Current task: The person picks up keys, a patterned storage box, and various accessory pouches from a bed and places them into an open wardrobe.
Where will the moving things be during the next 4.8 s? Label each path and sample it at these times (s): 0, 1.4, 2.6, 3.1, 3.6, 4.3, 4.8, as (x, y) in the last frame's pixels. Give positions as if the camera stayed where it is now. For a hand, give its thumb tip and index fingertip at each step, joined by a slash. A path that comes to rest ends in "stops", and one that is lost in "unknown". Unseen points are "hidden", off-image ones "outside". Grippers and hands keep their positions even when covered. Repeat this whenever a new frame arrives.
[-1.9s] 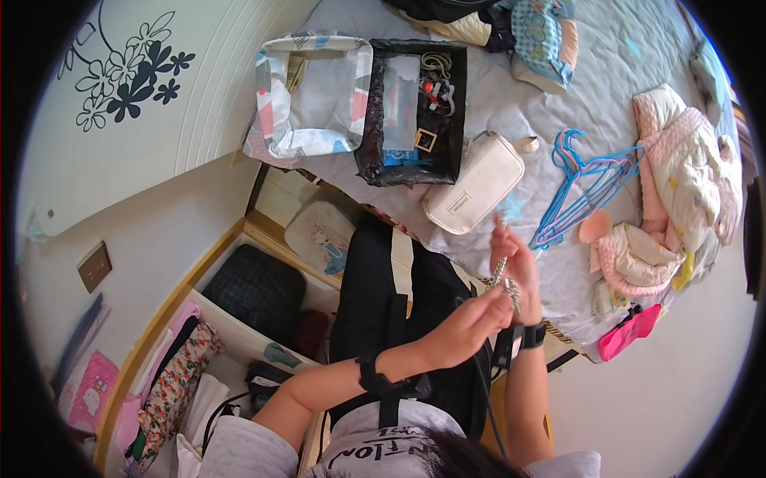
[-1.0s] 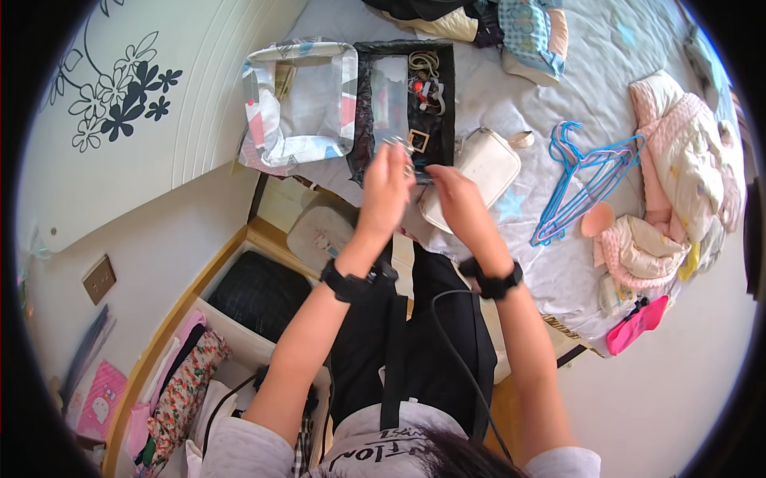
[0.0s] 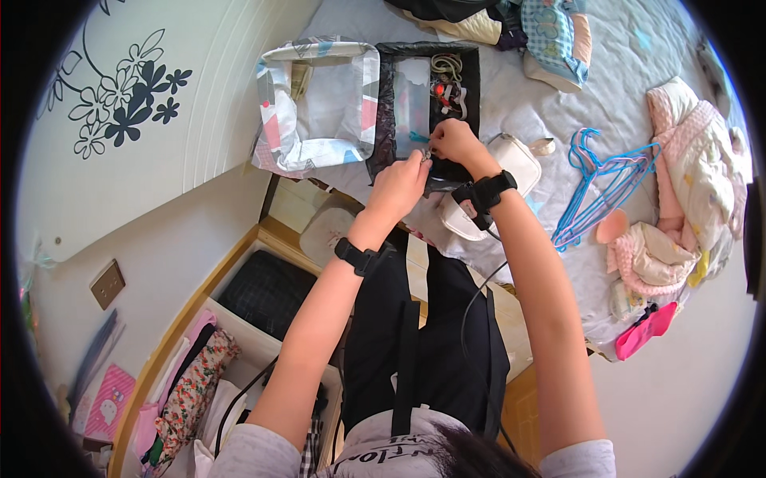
hair tie with red beads: (440, 91) (439, 93) (446, 102) (402, 122) (386, 113) (421, 119) (412, 114)
olive green cord bundle: (446, 67) (446, 67) (446, 67) (443, 68) (445, 86) (472, 106) (573, 148)
left hand: (427, 161)/(416, 163) (425, 101)/(432, 93) (426, 106)/(441, 111) (384, 132)/(402, 143) (382, 127)/(400, 135) (401, 129)/(413, 152) (394, 123)/(410, 137)
right hand: (429, 142)/(434, 140) (538, 138)/(550, 129) (530, 131)/(535, 115) (445, 96)/(445, 91) (469, 86)/(471, 77) (517, 98)/(500, 97) (583, 142)/(576, 134)

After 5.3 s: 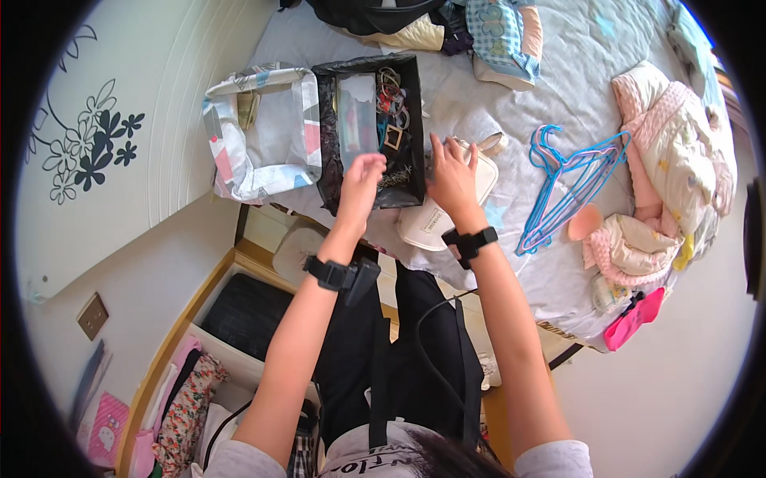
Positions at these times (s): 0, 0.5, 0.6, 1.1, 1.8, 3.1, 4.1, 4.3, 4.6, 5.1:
patterned fabric storage box: (263, 131) (263, 131) (263, 131) (260, 129) (263, 115) (267, 128) (246, 198) (286, 203) (382, 191) (251, 280)
olive green cord bundle: (458, 148) (412, 158) (384, 169) (390, 168) (399, 167) (399, 167) (399, 167) (399, 167) hidden hidden
folded banknote: (247, 110) (247, 110) (247, 110) (247, 110) (259, 106) (371, 107) (321, 96) stops
left hand: (379, 161)/(383, 157) (378, 179)/(381, 175) (367, 182)/(369, 175) (244, 166)/(219, 168) (243, 153)/(239, 146) (240, 156)/(238, 149) (220, 227)/(223, 211) (249, 243)/(253, 226) (308, 236)/(308, 218) (245, 302)/(248, 286)
right hand: (433, 167)/(435, 139) (431, 159)/(411, 138) (401, 170)/(384, 162) (404, 151)/(386, 136) (257, 113)/(271, 108) (378, 113)/(385, 113) (322, 169)/(334, 140) (350, 202)/(341, 182) (444, 201)/(432, 193) (297, 299)/(289, 267)

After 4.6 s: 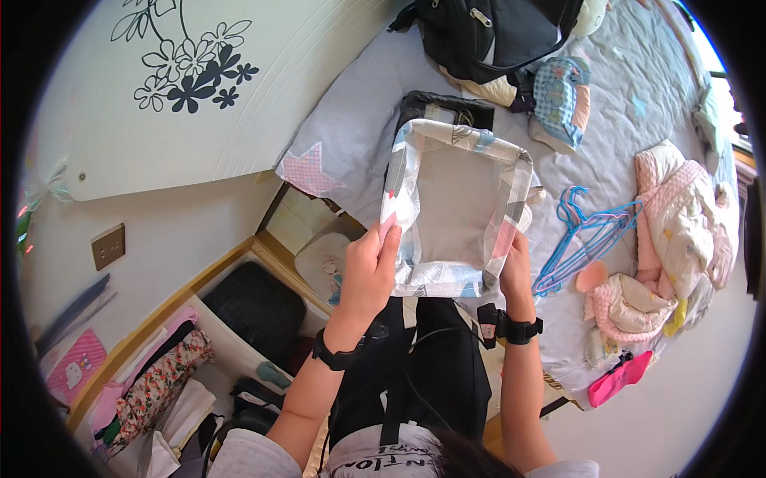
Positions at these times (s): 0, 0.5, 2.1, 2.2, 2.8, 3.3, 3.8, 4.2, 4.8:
patterned fabric storage box: (455, 209) (327, 250) (252, 363) (257, 365) (299, 416) (293, 382) (296, 383) (288, 393) (301, 375)
left hand: (395, 228)/(392, 215) (291, 280)/(294, 267) (248, 381)/(246, 353) (252, 383)/(247, 355) (253, 407)/(243, 376) (277, 396)/(283, 381) (280, 399)/(283, 385) (282, 404)/(276, 386) (292, 380)/(289, 371)
right hand: (493, 231)/(484, 223) (363, 282)/(363, 252) (256, 370)/(248, 343) (260, 367)/(252, 341) (288, 415)/(265, 381) (324, 387)/(313, 362) (333, 386)/(326, 370) (314, 405)/(301, 382) (331, 385)/(316, 364)

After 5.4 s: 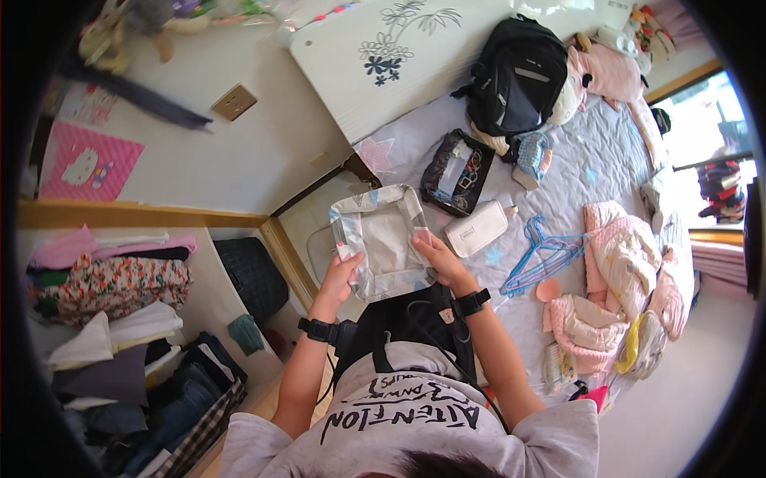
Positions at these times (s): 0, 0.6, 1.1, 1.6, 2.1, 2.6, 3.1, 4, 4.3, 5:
patterned fabric storage box: (383, 241) (415, 213) (420, 215) (375, 217) (367, 240) (331, 258) (260, 305) hidden hidden hidden
black lined storage box: (457, 172) (457, 172) (457, 172) (449, 179) (452, 180) (405, 215) (314, 255) (210, 291) (209, 289) (207, 296)
left hand: (360, 253)/(357, 246) (392, 215)/(391, 211) (404, 211)/(401, 206) (360, 221)/(358, 215) (352, 244)/(350, 241) (324, 274)/(321, 268) (257, 321)/(256, 319) (199, 327)/(208, 327) (204, 310)/(211, 318) (201, 310)/(205, 317)
right hand: (413, 237)/(406, 230) (443, 216)/(438, 212) (453, 223)/(446, 222) (461, 201)/(467, 196) (470, 205)/(469, 191) (440, 232)/(435, 225) (346, 248)/(337, 244) (209, 269)/(209, 270) (198, 274)/(201, 272) (199, 265)/(204, 266)

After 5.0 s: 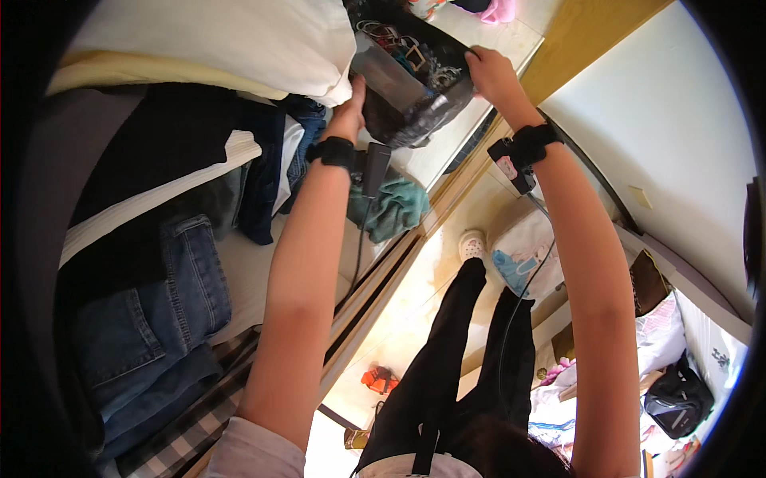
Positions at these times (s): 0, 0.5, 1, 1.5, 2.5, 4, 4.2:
black lined storage box: (409, 79) (399, 36) (350, 67) (301, 57) (336, 27) stops
bunch of hanging clothes: (191, 96) (191, 96) (95, 150) (132, 163) (257, 161) (225, 98) (228, 98)
left hand: (371, 74)/(357, 79) (450, 65)/(446, 39) (193, 59)/(164, 77) (181, 71)/(167, 71) (259, 36)/(233, 43) (265, 58)/(237, 27) (272, 61)/(245, 31)
right hand: (480, 56)/(477, 61) (453, 83)/(487, 76) (407, 69)/(438, 63) (339, 39)/(375, 32) unknown

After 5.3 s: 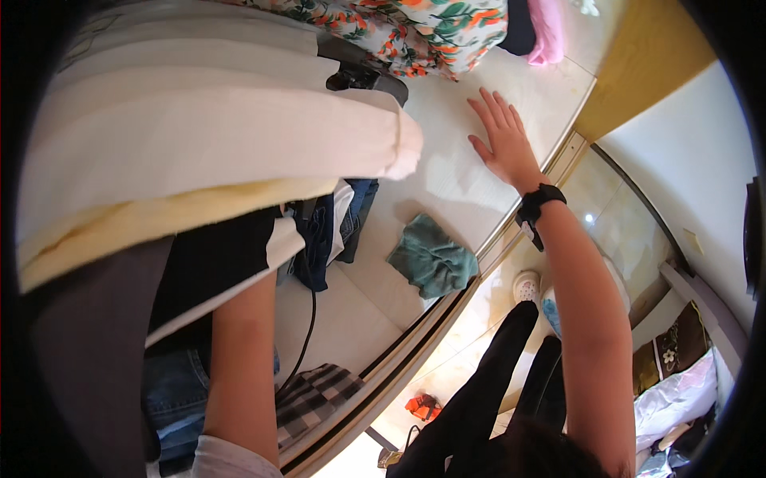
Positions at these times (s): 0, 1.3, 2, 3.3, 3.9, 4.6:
bunch of hanging clothes: (191, 191) (40, 264) stops
left hand: (268, 108)/(249, 105) outside unknown
right hand: (474, 133)/(473, 99) outside unknown

